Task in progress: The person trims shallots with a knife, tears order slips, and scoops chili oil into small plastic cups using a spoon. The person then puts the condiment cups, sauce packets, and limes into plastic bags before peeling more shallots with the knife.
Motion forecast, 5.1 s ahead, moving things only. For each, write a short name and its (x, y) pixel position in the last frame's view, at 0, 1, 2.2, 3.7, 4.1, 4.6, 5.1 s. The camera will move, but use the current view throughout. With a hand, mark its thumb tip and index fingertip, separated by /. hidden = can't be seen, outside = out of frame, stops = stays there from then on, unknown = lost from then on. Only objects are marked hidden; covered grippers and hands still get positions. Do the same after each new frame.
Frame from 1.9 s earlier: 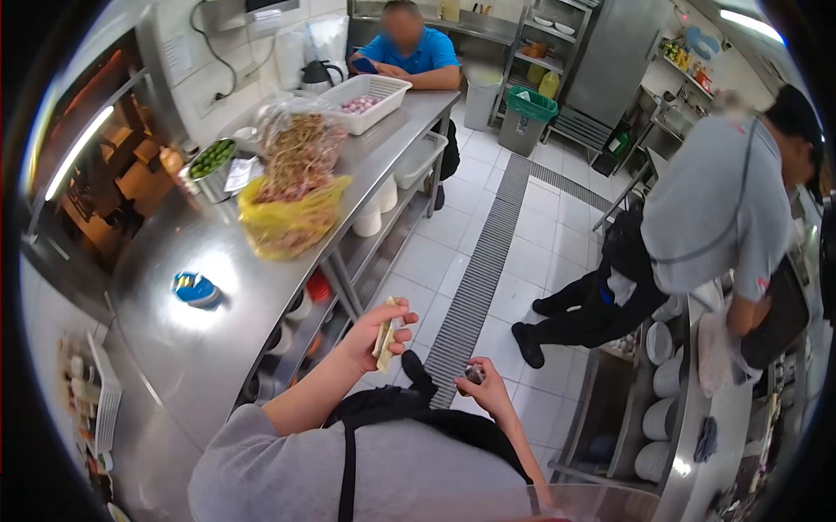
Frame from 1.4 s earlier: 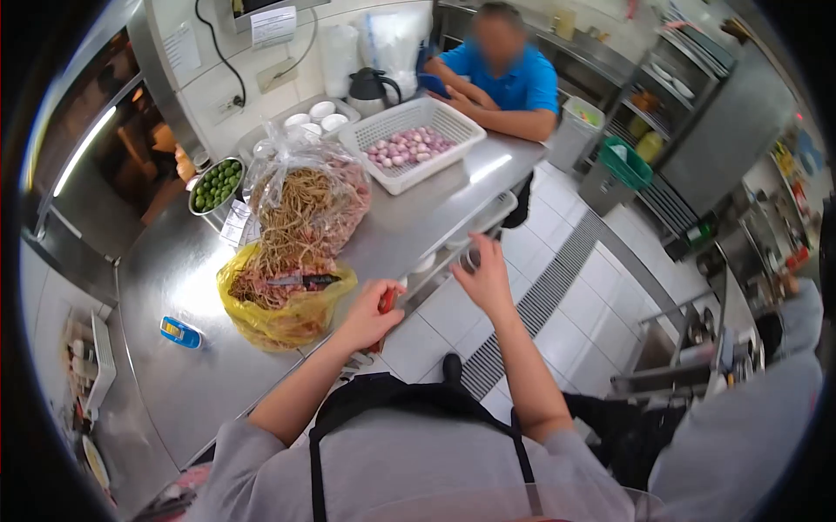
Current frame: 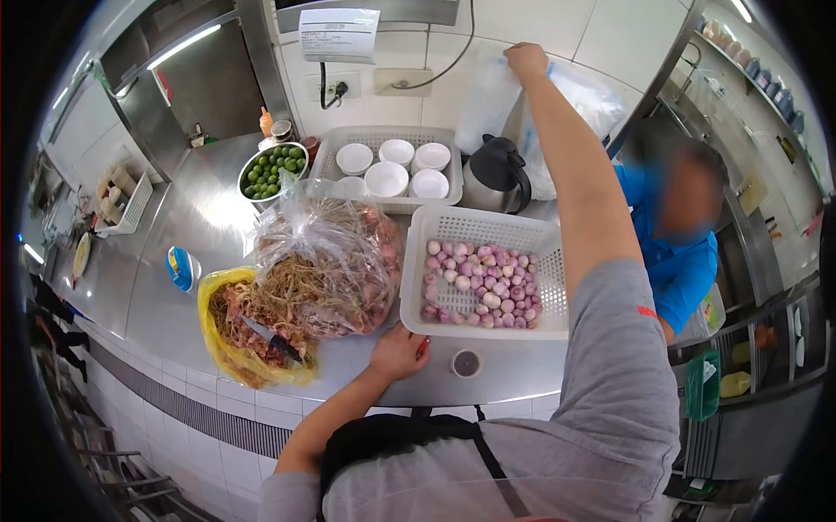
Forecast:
small plastic cup of dark sauce: (465, 363) (465, 363) (465, 363) (465, 363) (480, 370) (443, 375) (431, 374)
red and gold sauce packets: (422, 348) hidden (406, 340) (406, 340) (406, 340) (413, 341) (404, 346)
small clear plastic bag: (494, 98) (400, 391) (214, 443) (409, 412) (436, 395) (416, 392) (416, 392)
left hand: (425, 347)/(423, 333) (371, 373)/(382, 361) (225, 396)/(232, 407) (391, 387)/(395, 383) (422, 386)/(424, 370) (413, 369)/(406, 345) (396, 360)/(384, 339)
right hand: (507, 48)/(508, 50) (530, 296)/(527, 285) (281, 431)/(284, 416) (458, 383)/(470, 367) (462, 382)/(483, 350) (444, 379)/(455, 343) (415, 361)/(415, 344)

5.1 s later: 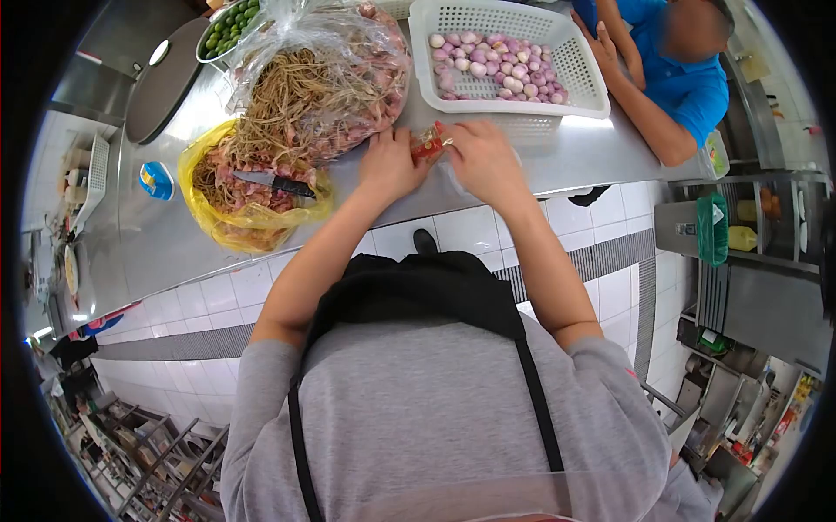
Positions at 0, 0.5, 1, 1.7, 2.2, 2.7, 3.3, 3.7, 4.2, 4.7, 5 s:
small plastic cup of dark sauce: (469, 163) (452, 164) (435, 166) stops
red and gold sauce packets: (428, 144) (431, 154) (517, 148) (440, 148) (459, 166) (444, 156) (428, 146) (426, 145) (422, 141) (426, 141) (421, 170)
small clear plastic bag: (457, 177) (457, 177) (457, 177) (457, 180) (444, 182) (420, 181) (441, 176) (439, 175) (437, 171) (451, 162) (420, 177)
left hand: (424, 158)/(404, 138) (424, 168)/(415, 149) (470, 146)/(469, 98) (461, 161)/(457, 148) (435, 155)/(434, 125) (424, 169)/(427, 130) (432, 162)/(426, 134) (428, 160)/(423, 132) (429, 159)/(423, 132) (431, 160)/(422, 134) (424, 151)/(418, 139)
right hand: (453, 141)/(449, 120) (434, 159)/(440, 124) (543, 142)/(545, 121) (464, 136)/(457, 124) (462, 164)/(467, 126) (420, 147)/(423, 128) (458, 166)/(460, 155) (461, 150)/(460, 142) (449, 127)/(443, 130) (466, 155)/(471, 131) (439, 156)/(434, 147)

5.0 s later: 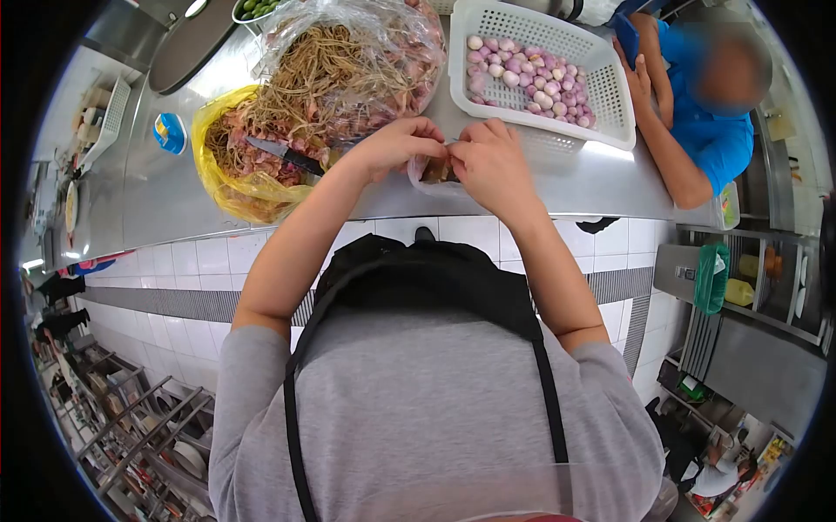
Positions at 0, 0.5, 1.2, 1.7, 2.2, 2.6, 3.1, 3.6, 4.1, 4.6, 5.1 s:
small clear plastic bag: (434, 175) (462, 173) (473, 182) (473, 182) (473, 182) (473, 182) (473, 182) (473, 182) (473, 182) (473, 182) (446, 154)
handful of small green limes: hidden hidden hidden hidden hidden outside outside outside outside outside (452, 169)
left hand: (443, 150)/(439, 137) (432, 163)/(421, 121) (191, 181)/(195, 165) (178, 152)/(185, 138) (181, 147)/(189, 131) (181, 146)/(190, 132) (178, 149)/(186, 134) (183, 149)/(190, 133) (180, 148)/(189, 134) (226, 164)/(239, 145) (429, 198)/(435, 189)
right hand: (457, 158)/(454, 148) (452, 86)/(450, 79) outside outside (284, 2)/outside outside outside outside outside outside (457, 176)/(453, 157)

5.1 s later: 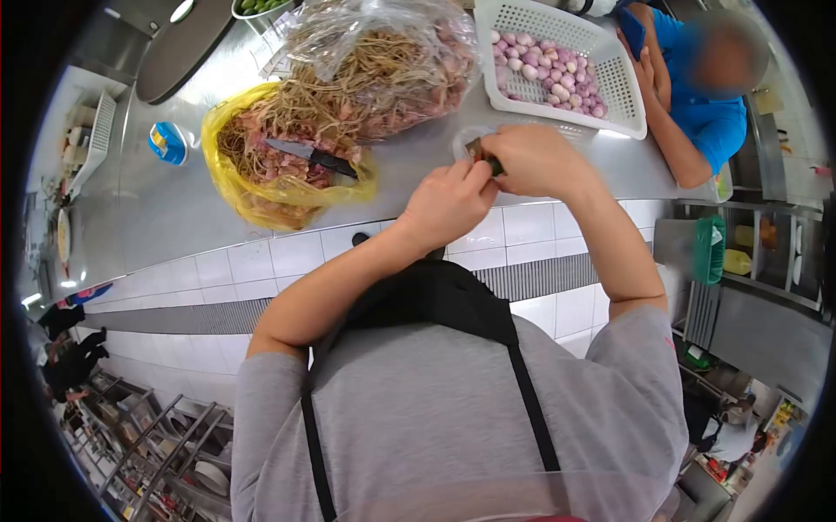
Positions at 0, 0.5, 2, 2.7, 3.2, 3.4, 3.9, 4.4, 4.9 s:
small clear plastic bag: (473, 147) (487, 156) (500, 165) (472, 143) (486, 133) (472, 133) (452, 145) (457, 120) (474, 92)
handful of small green limes: (492, 164) (492, 165) (492, 165) (475, 149) (489, 191) (468, 185) hidden hidden hidden
left hand: (477, 194)/(482, 184) (471, 197)/(475, 185) (470, 143)/(472, 113) (455, 125)/(465, 102) (467, 113)/(490, 77) (447, 100)/(456, 69) (484, 160)/(473, 109) (483, 143)/(476, 118) (482, 132)/(475, 116)
right hand: (503, 171)/(498, 153) (522, 128)/(519, 107) outside (535, 146)/(536, 144) (578, 126)/(577, 108) (595, 142)/(588, 103) (472, 152)/(463, 132) (558, 106)/(551, 68) (489, 151)/(480, 128)

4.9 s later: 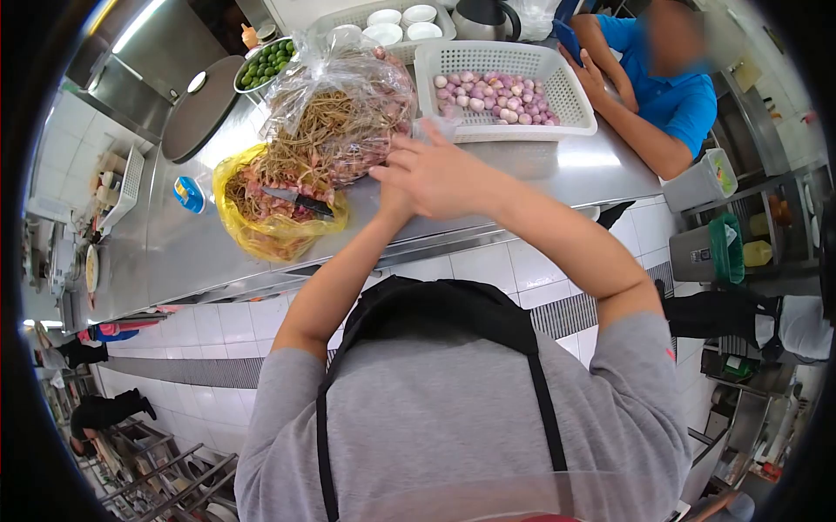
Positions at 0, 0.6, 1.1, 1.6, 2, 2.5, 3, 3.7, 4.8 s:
small clear plastic bag: (431, 133) (500, 137) (570, 222) (443, 141) (437, 177) (446, 181) (434, 188) (222, 144) (229, 140)
handful of small green limes: hidden hidden hidden hidden hidden hidden (433, 189) (228, 157) hidden
left hand: (427, 160)/(418, 148) (495, 131)/(497, 131) (618, 225)/(623, 231) (442, 115)/(447, 107) (431, 165)/(429, 164) (441, 173)/(441, 163) (434, 167)/(435, 162) (199, 118)/(205, 120) (198, 185)/(183, 185)
right hand: (404, 161)/(392, 145) (526, 153)/(530, 179) (592, 150)/(583, 145) (457, 120)/(461, 117) (445, 159)/(449, 156) (441, 164)/(443, 167) (450, 137)/(457, 156) (473, 179)/(469, 190) (304, 199)/(308, 188)

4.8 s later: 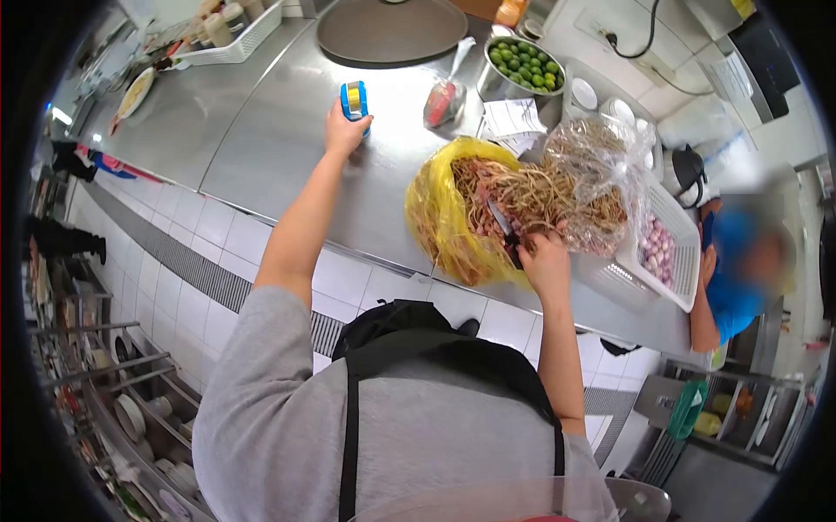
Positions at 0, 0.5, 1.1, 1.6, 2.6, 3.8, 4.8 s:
blue tape dispenser: (354, 103) (406, 112) stops
black-handled knife: (506, 232) (506, 229) (523, 219) (582, 245) (554, 232) (568, 244) (521, 247)
yellow plastic bag of shallot peels: (464, 213) (464, 213) (489, 227) (491, 229) (483, 219) stops
bunch of unpeeled shallots with dry stalks: hidden hidden hidden (577, 180) (501, 197) (511, 223) (508, 217)
left hand: (377, 114)/(349, 96) (416, 122)/(396, 94) (531, 229)/(539, 222) (578, 167)/(578, 157) (515, 170)/(528, 149) (516, 247)/(506, 234) (516, 220)/(511, 200)
right hand: (524, 244)/(532, 236) (519, 253)/(530, 236) (530, 237)/(544, 230) (562, 250)/(558, 253) (546, 226)/(540, 216) (552, 249)/(552, 235) (531, 239)/(519, 216)

